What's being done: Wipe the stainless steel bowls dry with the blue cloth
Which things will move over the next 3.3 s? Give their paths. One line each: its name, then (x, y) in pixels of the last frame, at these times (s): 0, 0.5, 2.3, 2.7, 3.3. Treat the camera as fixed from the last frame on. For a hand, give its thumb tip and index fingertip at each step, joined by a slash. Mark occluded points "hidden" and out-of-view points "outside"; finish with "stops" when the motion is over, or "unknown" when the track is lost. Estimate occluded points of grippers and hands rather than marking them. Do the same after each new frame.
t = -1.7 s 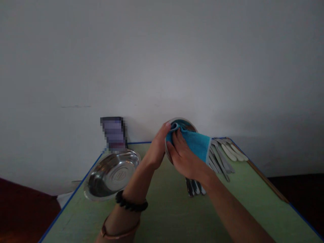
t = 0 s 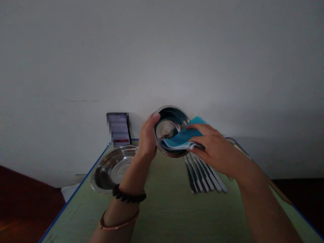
small stainless steel bowl: (173, 131) (173, 130) (184, 138) (183, 135) (188, 153)
blue cloth: (184, 135) (178, 140) (189, 132) (192, 135) (196, 141)
left hand: (159, 116)/(166, 114) (163, 115)/(168, 111) (172, 122)/(176, 105) (174, 124)/(172, 100) (182, 135)/(190, 117)
right hand: (190, 145)/(186, 145) (173, 144)/(167, 147) (191, 130)/(197, 129) (189, 135)/(197, 125) (193, 138)/(194, 133)

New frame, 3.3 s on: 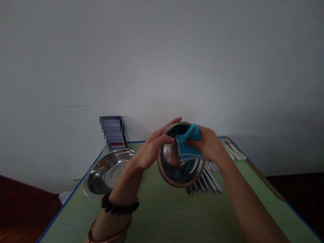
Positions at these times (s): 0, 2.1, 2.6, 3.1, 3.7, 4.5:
small stainless steel bowl: (181, 155) (168, 168) (170, 134) (169, 168) (169, 157) (174, 133)
blue cloth: (189, 142) (179, 149) (186, 136) (181, 150) (184, 147) (186, 137)
left hand: (173, 137)/(181, 119) (170, 139)/(181, 134) (156, 123)/(162, 110) (167, 137)/(180, 135) (164, 134)/(175, 124) (161, 121)/(168, 111)
right hand: (186, 139)/(187, 135) (175, 144)/(178, 142) (186, 128)/(187, 129) (177, 144)/(182, 143) (179, 141)/(183, 138) (187, 131)/(189, 134)

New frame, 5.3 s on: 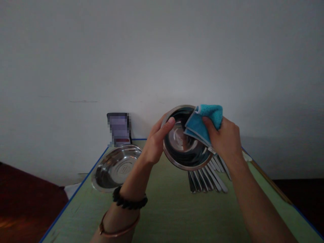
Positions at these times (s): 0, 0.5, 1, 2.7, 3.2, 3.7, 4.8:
small stainless steel bowl: (187, 138) (172, 132) (167, 133) (191, 126) (179, 126) (169, 127) hidden
blue cloth: (204, 124) (216, 119) (216, 130) hidden (162, 143) (162, 147) (136, 122)
left hand: (173, 119)/(183, 109) (166, 116)/(170, 110) (164, 118)/(166, 110) (186, 128)/(191, 111) unknown
right hand: (205, 117)/(207, 125) (238, 106)/(218, 102) (225, 117)/(217, 110) unknown

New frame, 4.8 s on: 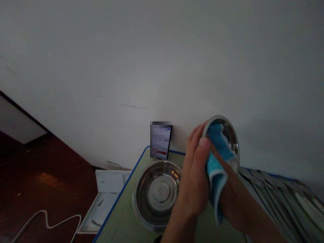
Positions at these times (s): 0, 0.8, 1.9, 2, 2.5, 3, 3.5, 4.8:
small stainless steel bowl: hidden (270, 186) (323, 208) (316, 207) (300, 186) (278, 182) (283, 183) (312, 224)
blue cloth: (218, 162) (251, 209) outside outside (321, 226) (284, 200) (304, 189) (314, 182)
right hand: (206, 167)/(207, 134) outside/(225, 193) outside/(283, 184) outside/(274, 190) (309, 232)/(264, 196) outside/(252, 205) (305, 203)/(309, 199) (321, 204)/(312, 177)

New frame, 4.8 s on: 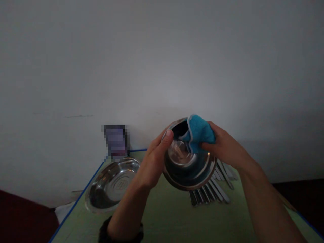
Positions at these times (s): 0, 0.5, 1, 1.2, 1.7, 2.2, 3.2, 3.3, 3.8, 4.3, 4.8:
small stainless steel bowl: (189, 155) (187, 168) (168, 132) (175, 145) (172, 171) (172, 176) (175, 156) (174, 147) (172, 150) (175, 143) (172, 156)
blue cloth: (197, 133) (190, 136) (181, 135) (190, 136) (183, 149) (183, 153) (188, 138) (188, 136) (188, 142) (192, 132) (187, 144)
left hand: (170, 133)/(182, 127) (175, 135)/(182, 126) (155, 129)/(152, 115) (165, 132)/(167, 121) (175, 147)/(184, 139) (173, 144)/(178, 146) (167, 131)/(173, 130) (163, 128)/(168, 126) (166, 135)/(170, 130) (167, 131)/(171, 125) (166, 138)/(169, 133)
right hand: (202, 144)/(196, 131) (187, 136)/(196, 141) (179, 141)/(176, 137) (186, 144)/(183, 137) (187, 156)/(183, 148) (193, 160)/(182, 132) (183, 136)/(188, 139) (184, 134)/(187, 140) (184, 143)/(183, 143) (186, 133)/(189, 138) (184, 143)/(184, 143)

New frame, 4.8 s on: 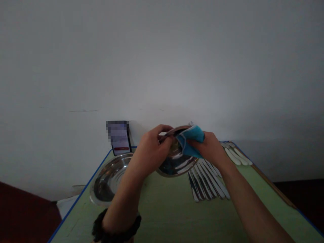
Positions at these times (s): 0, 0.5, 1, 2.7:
small stainless steel bowl: (177, 151) (179, 150) (174, 133) hidden
blue cloth: (191, 140) (192, 133) (191, 135) (195, 123)
left hand: (172, 134)/(174, 129) (172, 131)/(173, 124) (162, 125)/(164, 119) unknown
right hand: (188, 139)/(188, 140) (189, 131)/(193, 133) (188, 135)/(188, 138) (211, 119)/(197, 114)

